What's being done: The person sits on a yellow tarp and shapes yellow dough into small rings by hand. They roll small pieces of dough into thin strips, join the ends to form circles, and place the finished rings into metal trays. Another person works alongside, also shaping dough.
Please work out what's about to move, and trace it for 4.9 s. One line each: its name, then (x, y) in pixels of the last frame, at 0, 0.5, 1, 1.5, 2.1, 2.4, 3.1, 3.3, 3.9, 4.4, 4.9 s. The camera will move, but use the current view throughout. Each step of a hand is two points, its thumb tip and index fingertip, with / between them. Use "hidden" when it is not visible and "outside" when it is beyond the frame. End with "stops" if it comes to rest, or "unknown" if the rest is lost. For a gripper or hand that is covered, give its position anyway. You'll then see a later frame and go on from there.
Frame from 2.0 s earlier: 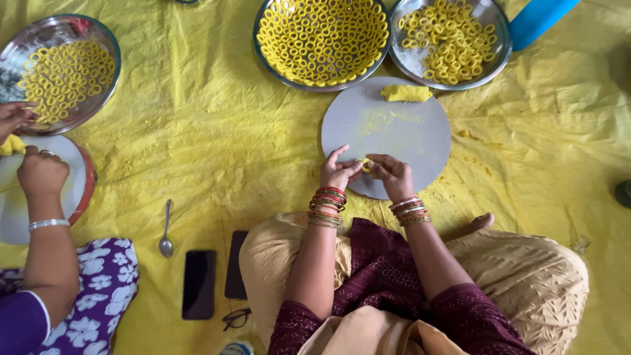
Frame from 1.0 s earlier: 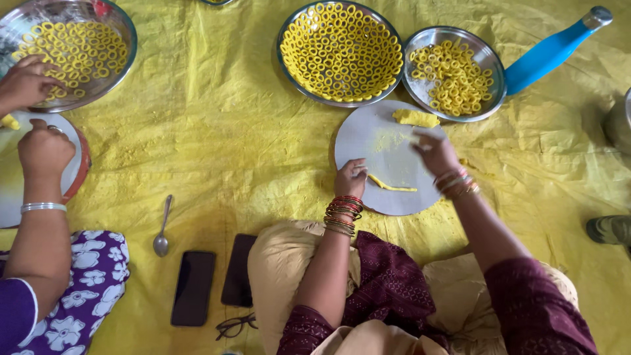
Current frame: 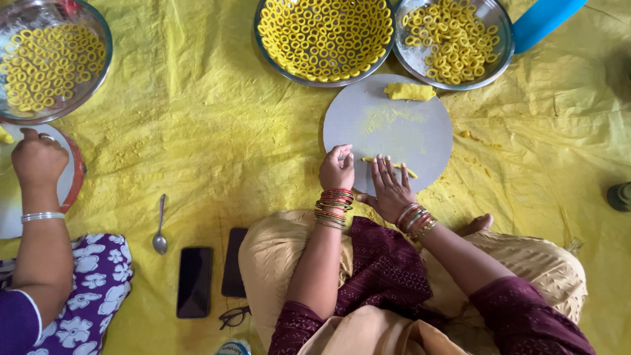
thin yellow dough strip: (390, 165) (389, 167) (393, 159) (397, 150) (393, 166) (395, 168) (391, 175) (392, 161) (394, 164) (388, 175) (395, 172)
left hand: (349, 154)/(348, 147) (351, 147)/(347, 138) (346, 138)/(340, 126) (344, 142)/(340, 132) (348, 142)/(343, 132) (346, 142)/(341, 133) (350, 145)/(342, 135) stops
right hand: (357, 196)/(375, 157) (353, 190)/(375, 156) (355, 164)/(386, 137) (353, 152)/(381, 125) (356, 187)/(357, 154) (352, 187)/(363, 152) (350, 190)/(356, 156) (353, 156)/(369, 126) (354, 166)/(372, 135) (352, 196)/(369, 164) (357, 182)/(382, 154)

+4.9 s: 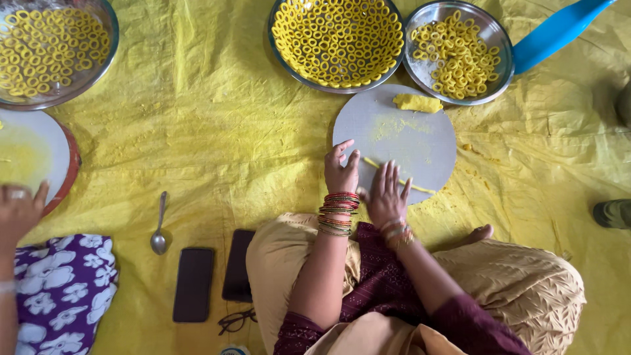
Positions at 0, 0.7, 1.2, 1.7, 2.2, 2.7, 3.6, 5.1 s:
thin yellow dough strip: (398, 179) (394, 179) (395, 174) (392, 181) (389, 186) (379, 182) (388, 176) (380, 175)
left hand: (358, 152)/(350, 143) (359, 153)/(351, 144) (359, 151)/(351, 141) (357, 150)/(350, 141) (356, 152)/(348, 142) (348, 159)/(348, 149) (341, 156)/(338, 145) (346, 162)/(350, 160)
right hand: (359, 188)/(385, 161) (359, 197)/(386, 167) (362, 161)/(373, 130) (356, 188)/(365, 151) (347, 201)/(358, 168) (363, 211)/(377, 176) (352, 164)/(366, 136) (404, 199)/(413, 196)

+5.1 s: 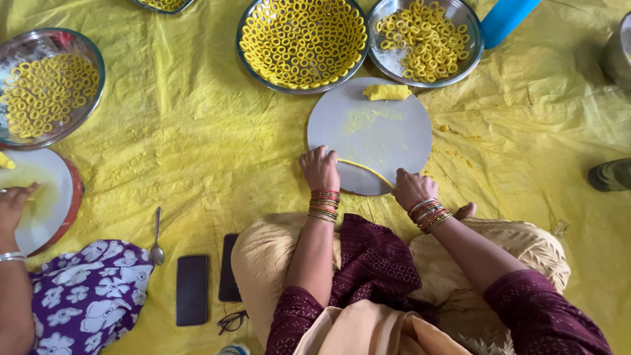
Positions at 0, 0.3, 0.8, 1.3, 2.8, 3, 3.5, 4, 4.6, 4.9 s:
thin yellow dough strip: (365, 168) (366, 168) (379, 159) (374, 170) (380, 165) (375, 167) stops
small yellow dough ring: hidden hidden hidden hidden (356, 173) (354, 171) (356, 167) (360, 170) (405, 115) (430, 85)
left hand: (331, 159)/(334, 157) (336, 162)/(335, 161) (344, 164)/(348, 159) (338, 159)/(340, 154) (353, 169)/(357, 164) (349, 171)/(356, 159) (354, 171)/(355, 160) (354, 166)/(357, 156) (354, 158)/(355, 153) (350, 158)/(351, 154)
right hand: (394, 188)/(403, 184) (402, 183)/(399, 174) (360, 181)/(357, 158) (360, 177)/(360, 170) (362, 173)/(362, 166) (371, 166)/(366, 156) (366, 172)/(360, 157) (370, 167)/(363, 163) (413, 96)/(411, 83) (398, 136)/(398, 117)

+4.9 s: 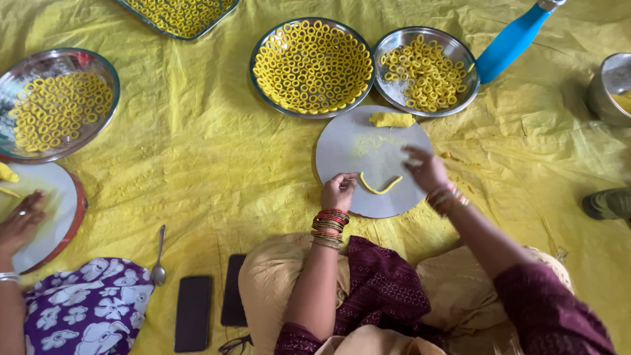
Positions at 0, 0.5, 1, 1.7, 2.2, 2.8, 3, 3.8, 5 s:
thin yellow dough strip: (379, 192) (373, 194) (370, 194) (371, 191) (364, 193) (369, 192) (370, 193) (373, 191) (364, 194)
small yellow dough ring: (431, 116) (475, 66) stops
left hand: (354, 182)/(354, 177) (351, 186)/(351, 183) (348, 190)/(350, 184) (356, 192)/(357, 186) (338, 197)/(343, 182) (336, 188)/(337, 176) (337, 185)/(336, 173) (341, 174)/(336, 165) (344, 195)/(347, 185)
right hand: (401, 162)/(400, 144) (380, 198)/(380, 180) (368, 203)/(368, 192) (372, 200)/(372, 181) (381, 195)/(379, 189) (375, 203)/(380, 178) (357, 221)/(367, 188) (350, 223)/(365, 184) (384, 194)/(390, 176)

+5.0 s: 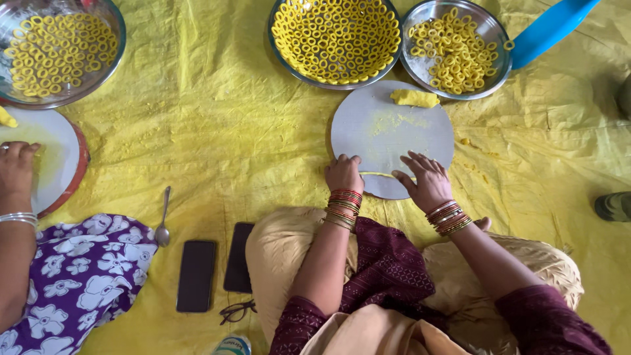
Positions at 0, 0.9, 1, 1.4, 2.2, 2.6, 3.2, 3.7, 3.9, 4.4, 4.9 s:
left hand: (354, 173)/(358, 162) (362, 165)/(364, 161) (362, 166)/(365, 161) (364, 166)/(365, 161) (368, 168)/(364, 161) (367, 169)/(366, 162) (359, 180)/(368, 171) (369, 177)/(372, 174) (361, 176)/(368, 171) (366, 167)/(367, 161) (369, 169)/(369, 162)
right hand: (396, 175)/(404, 157) (376, 184)/(374, 177) (374, 185)/(372, 178) (373, 180)/(377, 175) (377, 181)/(378, 168) (374, 183)/(376, 170) (376, 179)/(379, 163) (375, 181)/(381, 165) (379, 178)/(383, 163) (386, 173)/(387, 153) (379, 176)/(375, 159)

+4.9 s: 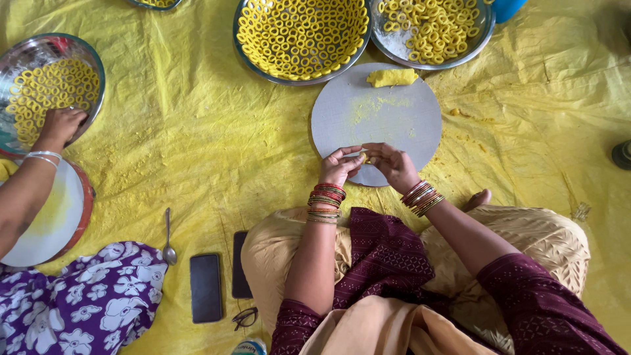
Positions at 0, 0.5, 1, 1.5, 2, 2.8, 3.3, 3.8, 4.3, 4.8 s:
small yellow dough ring: (365, 158) (366, 160) (368, 157) (369, 160) (381, 157) hidden hidden hidden hidden hidden
left hand: (362, 156)/(361, 149) (361, 157)/(359, 151) (365, 158)/(360, 152) (364, 155)/(360, 154) (359, 155)/(355, 146) (353, 161)/(357, 153) (350, 155)/(347, 145) (348, 146)/(341, 139) (346, 143)/(339, 138) (346, 139)/(340, 135)
right hand: (371, 162)/(365, 145) (372, 164)/(366, 151) (373, 161)/(369, 151) (375, 161)/(370, 154) (385, 158)/(381, 154) (381, 168)/(379, 155) (359, 197)/(369, 158) (357, 203)/(373, 163) (357, 200)/(373, 160) (357, 189)/(377, 150)

